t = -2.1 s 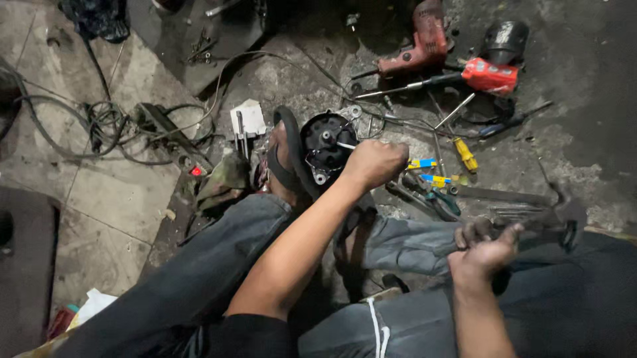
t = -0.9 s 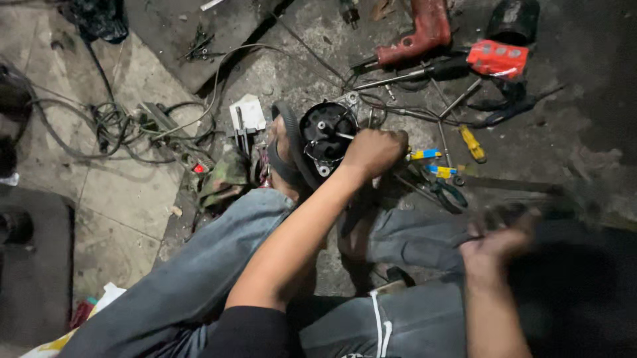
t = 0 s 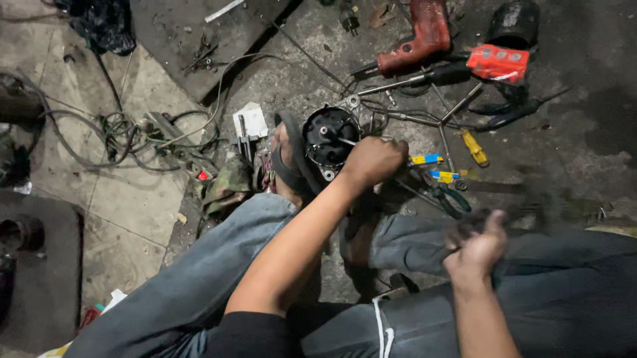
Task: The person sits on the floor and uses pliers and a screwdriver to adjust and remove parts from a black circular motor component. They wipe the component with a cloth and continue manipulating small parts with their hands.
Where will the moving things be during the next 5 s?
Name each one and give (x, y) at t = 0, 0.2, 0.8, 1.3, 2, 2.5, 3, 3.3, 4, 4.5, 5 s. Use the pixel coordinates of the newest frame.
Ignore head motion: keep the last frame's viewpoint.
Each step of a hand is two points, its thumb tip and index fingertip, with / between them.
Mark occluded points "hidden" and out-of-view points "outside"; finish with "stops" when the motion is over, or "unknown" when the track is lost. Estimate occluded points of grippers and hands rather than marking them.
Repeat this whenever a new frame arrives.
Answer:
claw hammer: (518, 214) (488, 192) (486, 180) (486, 172) stops
screwdriver with pale handle: (365, 148) (366, 148) (367, 146) (380, 151) (372, 146) (374, 146) (374, 141) (374, 135) (372, 131) (379, 136) (378, 134)
green-handled screwdriver: hidden hidden hidden outside (259, 52) (255, 138) (256, 125) (267, 132) (269, 134) (275, 138) (275, 139)
left hand: (395, 154)/(393, 151) (396, 156)/(393, 153) (386, 172)/(394, 151) outside (235, 25)/(233, 25) (216, 133)/(225, 128) (232, 135)/(237, 116) (248, 144)/(249, 129) (252, 148)/(256, 129) (259, 148)/(255, 134) (265, 147)/(258, 137)
right hand: (501, 208)/(480, 217) (476, 191)/(464, 199) (420, 172)/(424, 134) (379, 158)/(386, 154) (367, 151)/(371, 146) (369, 151)/(371, 146) (374, 147)/(373, 141) (373, 143)/(377, 134) (373, 138)/(374, 132) (384, 148)/(385, 135) (379, 142)/(385, 135)

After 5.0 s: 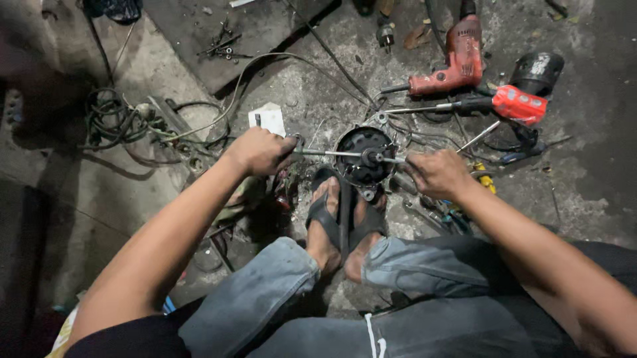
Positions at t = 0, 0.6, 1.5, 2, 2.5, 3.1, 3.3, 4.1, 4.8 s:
screwdriver with pale handle: (408, 162) (409, 163) (402, 174) (434, 168) (432, 174) (430, 182) stops
green-handled screwdriver: (302, 152) (306, 150) (325, 147) (267, 155) (215, 196) (227, 166) (227, 170) (301, 227) (290, 213)
small black and copper slip ring: (372, 157) (374, 156) (374, 154) (387, 156) (407, 160) (550, 173) (467, 157) (408, 112) (337, 66)
dirty green cloth: (242, 197) (242, 197) (242, 197) (242, 197) (242, 197) (242, 197) (242, 197) (242, 197) (248, 181)
left hand: (293, 160)/(284, 148) (297, 160)/(288, 144) (318, 160)/(310, 145) (258, 164)/(241, 160) (202, 202)/(182, 208) (221, 181)/(196, 192) (219, 190)/(197, 205) (298, 245)/(285, 234) (249, 193)/(240, 175)
right hand: (409, 171)/(415, 165) (411, 174)/(413, 164) (396, 175)/(401, 172) (429, 176)/(436, 165) (380, 169)/(402, 148) (544, 205)/(546, 168) (457, 181)/(461, 156) (409, 129)/(405, 97) (403, 109)/(400, 79)

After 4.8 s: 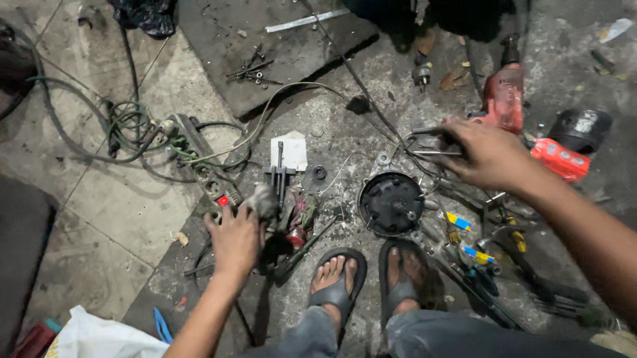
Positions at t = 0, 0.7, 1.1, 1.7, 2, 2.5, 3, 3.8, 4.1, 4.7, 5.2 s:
dirty green cloth: (261, 211) (369, 304) (435, 277) (431, 257) (412, 219) (417, 234) (389, 249) (420, 262) (403, 239) (390, 243) (393, 243)
left hand: (260, 227)/(254, 207) (363, 318)/(365, 300) (351, 248)/(342, 221) (345, 247)/(335, 211) (385, 246)/(376, 184) (385, 244)/(382, 185) (380, 230)/(383, 182) (387, 242)/(382, 183) (381, 238)/(379, 182) (383, 231)/(379, 181) (381, 228)/(382, 182)
right hand: (435, 163)/(435, 130) (390, 333)/(385, 283) (503, 294)/(516, 230) (482, 262)/(469, 224) (414, 215)/(402, 186) (419, 244)/(412, 218) (390, 262)/(392, 227) (432, 253)/(432, 228) (408, 244)/(410, 225) (395, 251)/(387, 217) (406, 249)/(393, 214)

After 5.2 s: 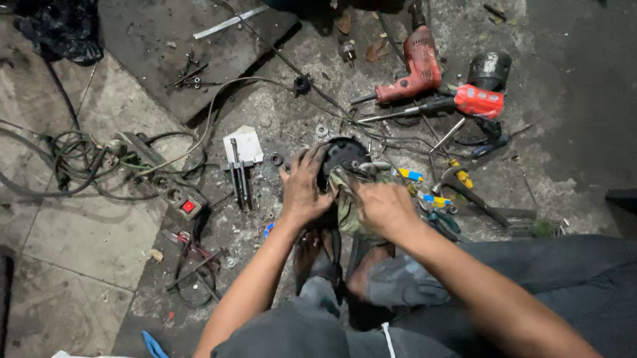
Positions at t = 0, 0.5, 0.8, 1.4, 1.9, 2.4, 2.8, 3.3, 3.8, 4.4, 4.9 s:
dirty green cloth: (353, 202) (374, 178) (359, 189) (372, 204) (367, 205) (391, 166) (352, 168) (364, 176) (361, 185) (411, 232) (311, 241)
left hand: (336, 188)/(325, 145) (337, 196)/(324, 145) (336, 198)/(323, 147) (337, 197)/(324, 147) (338, 195)/(325, 146) (338, 199)/(326, 147) (341, 198)/(324, 150) (348, 198)/(325, 148) (341, 200)/(323, 150) (330, 200)/(309, 152) (285, 265)/(290, 242)
right hand: (359, 199)/(341, 171) (380, 171)/(381, 153) (367, 187)/(363, 169) (378, 207)/(358, 186) (382, 199)/(364, 178) (411, 137)/(409, 113) (347, 160)/(327, 154) (360, 154)/(334, 149) (362, 191)/(362, 172) (442, 249)/(428, 220) (346, 292)/(325, 246)

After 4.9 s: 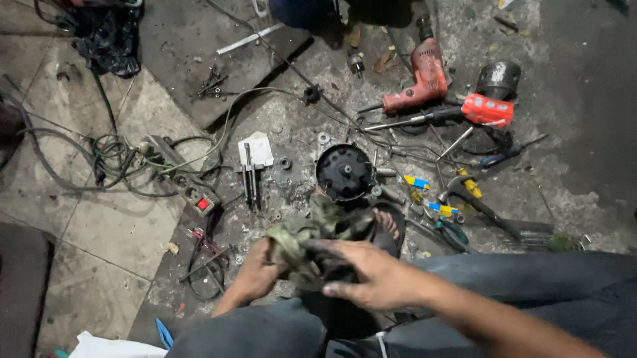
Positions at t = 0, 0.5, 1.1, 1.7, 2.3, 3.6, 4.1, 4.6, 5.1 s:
small black and copper slip ring: (312, 94) (312, 94) (312, 94) (306, 88) (288, 136) (241, 131) (264, 140) (253, 139) (264, 143)
dirty green cloth: (314, 244) (225, 216) (217, 203) (215, 194) stops
left hand: (285, 263)/(292, 242) (186, 200)/(179, 213) (258, 179)/(253, 155) (314, 96)/(306, 87) (272, 143)/(288, 125) (242, 146)/(244, 135) (262, 156)/(266, 140) (247, 155)/(259, 132) (258, 157)/(267, 141)
right hand: (333, 288)/(315, 243) (509, 241)/(482, 206) (424, 183)/(392, 145) (449, 155)/(421, 112) (353, 154)/(328, 107) (317, 165)/(289, 143) (320, 172)/(302, 154) (340, 174)/(324, 159) (359, 174)/(349, 154)

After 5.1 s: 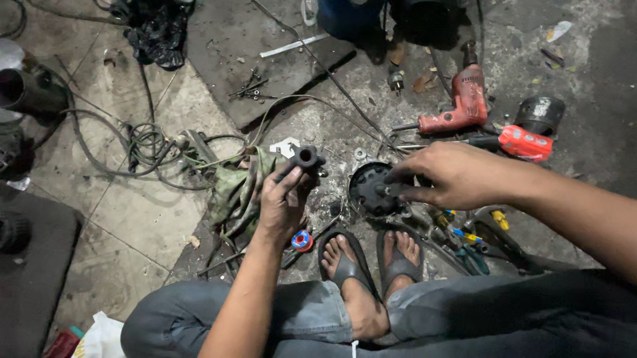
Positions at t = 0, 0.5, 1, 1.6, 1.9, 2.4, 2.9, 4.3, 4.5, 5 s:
small black and copper slip ring: (307, 158) (300, 169) (332, 167) (370, 195) (477, 291) (497, 262) (386, 167) (324, 176) (324, 171) (330, 169)
dark blue soldering iron: hidden hidden hidden hidden hidden hidden (533, 195) (430, 146) (434, 153) (430, 156)
left hand: (298, 170)/(307, 155) (298, 168)/(300, 168) (325, 171)/(320, 157) (358, 203)/(359, 182) (433, 296)/(457, 254) (438, 270)/(456, 223) (338, 190)/(338, 175) (328, 181)/(328, 171) (331, 185)/(323, 168) (332, 186)/(320, 161)
right hand: (401, 202)/(391, 180) (413, 204)/(400, 179) (425, 197)/(415, 174) (425, 190)/(415, 174) (407, 190)/(382, 201) (437, 160)/(403, 172) (525, 177)/(527, 165) (434, 154)/(423, 138) (442, 160)/(431, 140) (437, 168)/(428, 144)

